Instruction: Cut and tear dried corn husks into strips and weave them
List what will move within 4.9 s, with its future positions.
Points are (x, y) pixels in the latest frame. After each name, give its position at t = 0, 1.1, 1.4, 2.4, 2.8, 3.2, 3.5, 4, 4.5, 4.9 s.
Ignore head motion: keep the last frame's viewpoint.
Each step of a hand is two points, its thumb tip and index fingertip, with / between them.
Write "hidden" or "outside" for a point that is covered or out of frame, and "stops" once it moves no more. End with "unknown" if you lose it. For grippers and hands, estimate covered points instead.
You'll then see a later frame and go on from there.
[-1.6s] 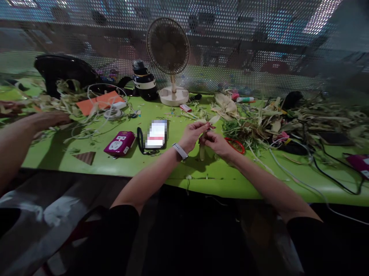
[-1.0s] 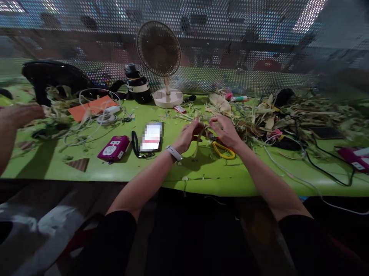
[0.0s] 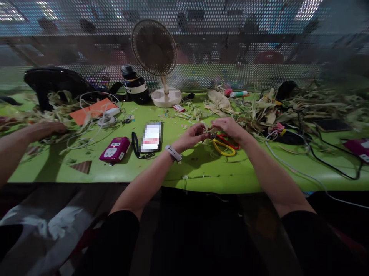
pale corn husk strip: (208, 130) (208, 126) (209, 130) (209, 127) (198, 124) (198, 128) (197, 130) (194, 124) (208, 124) (209, 127)
left hand: (213, 136)/(207, 133) (205, 129)/(206, 131) (212, 133)/(210, 136) (208, 127)/(206, 133) (198, 117)/(201, 118) (200, 119)/(199, 121) (194, 115)/(196, 117) (185, 108)/(197, 112) (208, 126)/(206, 130) (214, 144)/(214, 145)
right hand: (208, 122)/(213, 132) (213, 113)/(213, 120) (210, 116)/(211, 122) (210, 119)/(216, 125) (201, 130)/(205, 134) (195, 139)/(197, 141) (199, 133)/(201, 138) (204, 125)/(201, 128) (215, 114)/(213, 121) (211, 121)/(209, 121)

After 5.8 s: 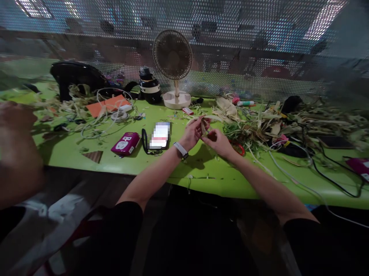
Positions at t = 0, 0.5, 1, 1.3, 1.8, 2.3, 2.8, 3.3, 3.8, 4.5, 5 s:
pale corn husk strip: (204, 126) (209, 126) (212, 127) (213, 126) (213, 129) (212, 129) (206, 124) stops
left hand: (202, 118)/(204, 117) (209, 124)/(208, 121) (214, 129)/(214, 123) (214, 128)/(216, 122) (213, 127)/(213, 122) (212, 127)/(212, 124) (205, 122)/(203, 122) (203, 121)/(202, 120) stops
right hand: (200, 139)/(206, 135) (210, 130)/(211, 133) (213, 127)/(214, 130) (213, 127)/(214, 132) (214, 124)/(217, 129) (213, 125)/(216, 130) (208, 127)/(212, 129) (208, 134)/(208, 135) (211, 132)/(210, 134) (208, 136)/(206, 136) (206, 138)/(207, 133)

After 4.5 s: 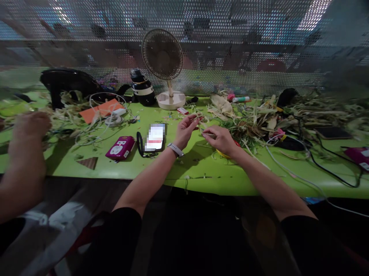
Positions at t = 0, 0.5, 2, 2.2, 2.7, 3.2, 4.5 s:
pale corn husk strip: (201, 125) (200, 126) (210, 128) (209, 129) (208, 134) (202, 125) (209, 126)
left hand: (199, 119)/(198, 116) (198, 119)/(197, 118) (210, 129)/(207, 128) (210, 129)/(206, 129) (206, 130)/(201, 129) (201, 125)/(196, 125) (208, 131)/(205, 130)
right hand: (203, 135)/(202, 136) (202, 137)/(202, 132) (211, 124)/(210, 126) (209, 124)/(211, 128) (209, 120)/(211, 128) (208, 130)/(207, 118) (211, 123)/(211, 124)

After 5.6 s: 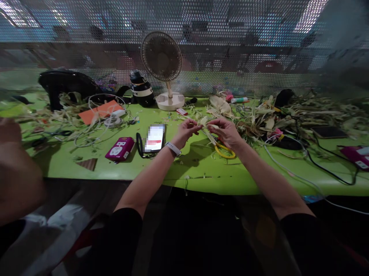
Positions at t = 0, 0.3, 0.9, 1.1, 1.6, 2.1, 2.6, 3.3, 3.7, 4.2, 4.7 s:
pale corn husk strip: (205, 127) (207, 126) (208, 128) (207, 128) (208, 133) (206, 130) (207, 127) (207, 131) (204, 133) (208, 134) (203, 130)
left hand: (204, 127)/(196, 126) (208, 129)/(198, 128) (208, 130)/(204, 127) (207, 129)/(204, 125) (209, 133)/(207, 127) (208, 134)/(205, 128) (206, 127)/(204, 127) (206, 127)/(203, 128) (197, 118)/(194, 120) (210, 128)/(208, 135) (205, 125)/(204, 125)
right hand: (208, 128)/(211, 125) (210, 123)/(213, 127) (211, 121)/(211, 126) (208, 125)/(211, 128) (210, 132)/(212, 134) (206, 129)/(209, 129) (207, 127)/(208, 124) (209, 130)/(207, 130) (209, 133)/(208, 133) (211, 132)/(210, 132) (209, 129)/(209, 132)

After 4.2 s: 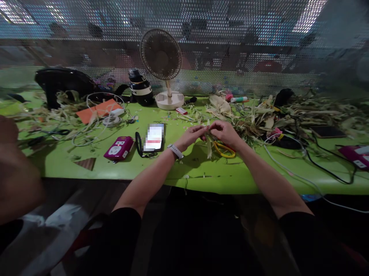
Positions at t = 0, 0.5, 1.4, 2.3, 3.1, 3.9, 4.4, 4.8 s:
pale corn husk strip: (208, 133) (203, 130) (209, 132) (207, 126) (208, 127) (205, 125) (204, 129) (203, 126)
left hand: (210, 127)/(208, 134) (205, 124)/(204, 125) (208, 127)/(205, 131) (206, 121)/(203, 128) (209, 126)/(205, 133) (207, 125)/(206, 131) (207, 125)/(203, 129) (206, 124)/(201, 128)
right hand: (211, 132)/(210, 131) (208, 128)/(209, 131) (216, 116)/(215, 114) (203, 132)/(204, 129) (208, 124)/(208, 129) (209, 122)/(210, 130) (203, 135)/(208, 133) (206, 129)/(209, 131)

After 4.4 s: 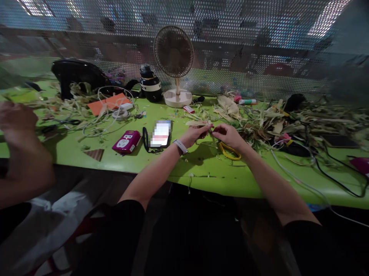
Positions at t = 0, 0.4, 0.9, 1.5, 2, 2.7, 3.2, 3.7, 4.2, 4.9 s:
pale corn husk strip: (211, 129) (210, 125) (209, 124) (213, 134) (217, 136) (212, 133) (210, 129) (214, 130) (216, 125) (210, 127)
left hand: (215, 125)/(210, 129) (213, 124)/(208, 128) (211, 122)/(205, 127) (220, 142)/(215, 143) (226, 145)/(211, 148) (214, 124)/(214, 130) (213, 122)/(211, 128) (217, 127)/(212, 133) (216, 126)/(215, 129) (211, 121)/(212, 124)
right hand: (210, 135)/(214, 133) (214, 129)/(216, 131) (217, 129)/(217, 132) (213, 132)/(210, 132) (214, 127)/(217, 126) (212, 135)/(221, 140) (217, 130)/(216, 123) (226, 120)/(225, 117) (230, 116)/(232, 113) (207, 133)/(209, 139)

